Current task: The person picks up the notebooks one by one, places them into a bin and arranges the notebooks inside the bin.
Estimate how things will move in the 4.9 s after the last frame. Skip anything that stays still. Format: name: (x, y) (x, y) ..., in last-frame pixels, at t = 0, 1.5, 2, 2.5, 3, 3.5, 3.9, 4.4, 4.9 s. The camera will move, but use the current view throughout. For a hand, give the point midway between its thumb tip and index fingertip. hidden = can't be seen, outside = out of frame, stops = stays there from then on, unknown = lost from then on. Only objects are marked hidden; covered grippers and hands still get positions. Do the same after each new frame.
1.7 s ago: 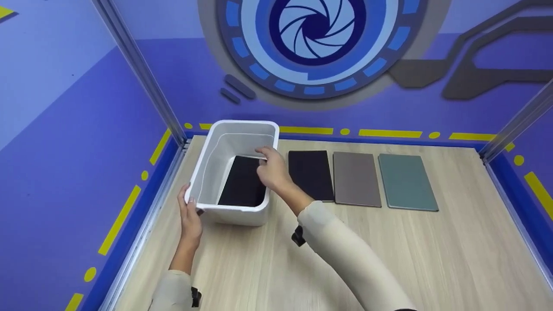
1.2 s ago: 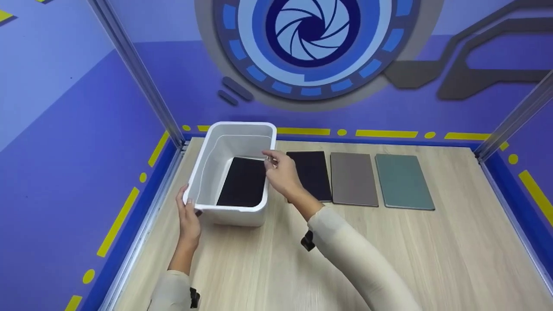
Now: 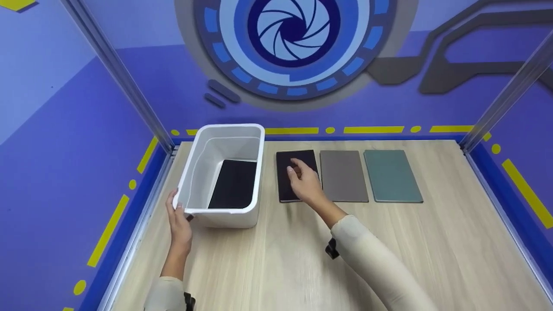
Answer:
right hand: (293, 167) (403, 180) (416, 188) stops

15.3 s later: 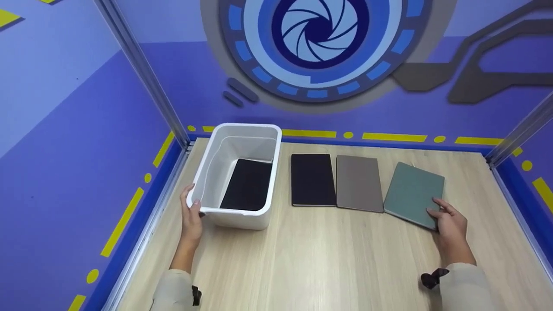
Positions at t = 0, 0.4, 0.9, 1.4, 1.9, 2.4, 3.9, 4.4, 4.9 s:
green notebook: (414, 195) (414, 196) (414, 195) (414, 195) (414, 196) (414, 195) (410, 185) (402, 179) (389, 171)
right hand: (431, 204) (432, 203) (432, 204) (433, 204) (433, 204) (434, 203) (433, 195) (424, 188) (411, 180)

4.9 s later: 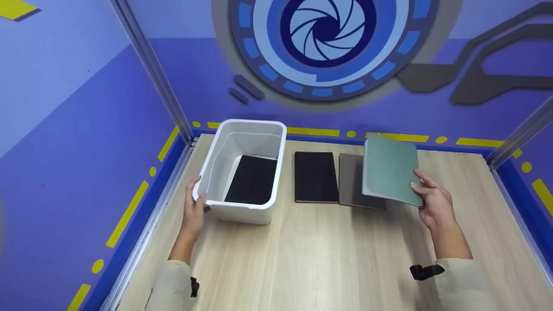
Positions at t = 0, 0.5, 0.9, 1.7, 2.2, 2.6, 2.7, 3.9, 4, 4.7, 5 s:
green notebook: (391, 169) (376, 166) (361, 163) (350, 158) (342, 158) (334, 158) (331, 159) (307, 155) (305, 154) (285, 155) (275, 158)
right hand: (413, 179) (399, 175) (385, 170) (375, 167) (367, 168) (359, 168) (357, 168) (333, 164) (330, 163) (309, 162) (299, 163)

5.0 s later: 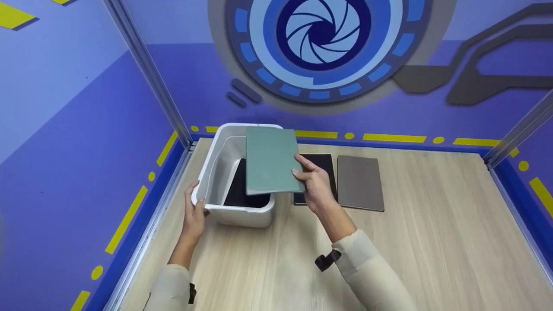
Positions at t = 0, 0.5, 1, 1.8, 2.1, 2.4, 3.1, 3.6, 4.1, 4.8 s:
green notebook: (273, 161) (262, 163) (253, 163) (247, 160) (246, 160) (244, 163) (248, 183) stops
right hand: (297, 166) (284, 169) (276, 168) (267, 162) (267, 161) (265, 162) (260, 169) (261, 169) (261, 169) (303, 167)

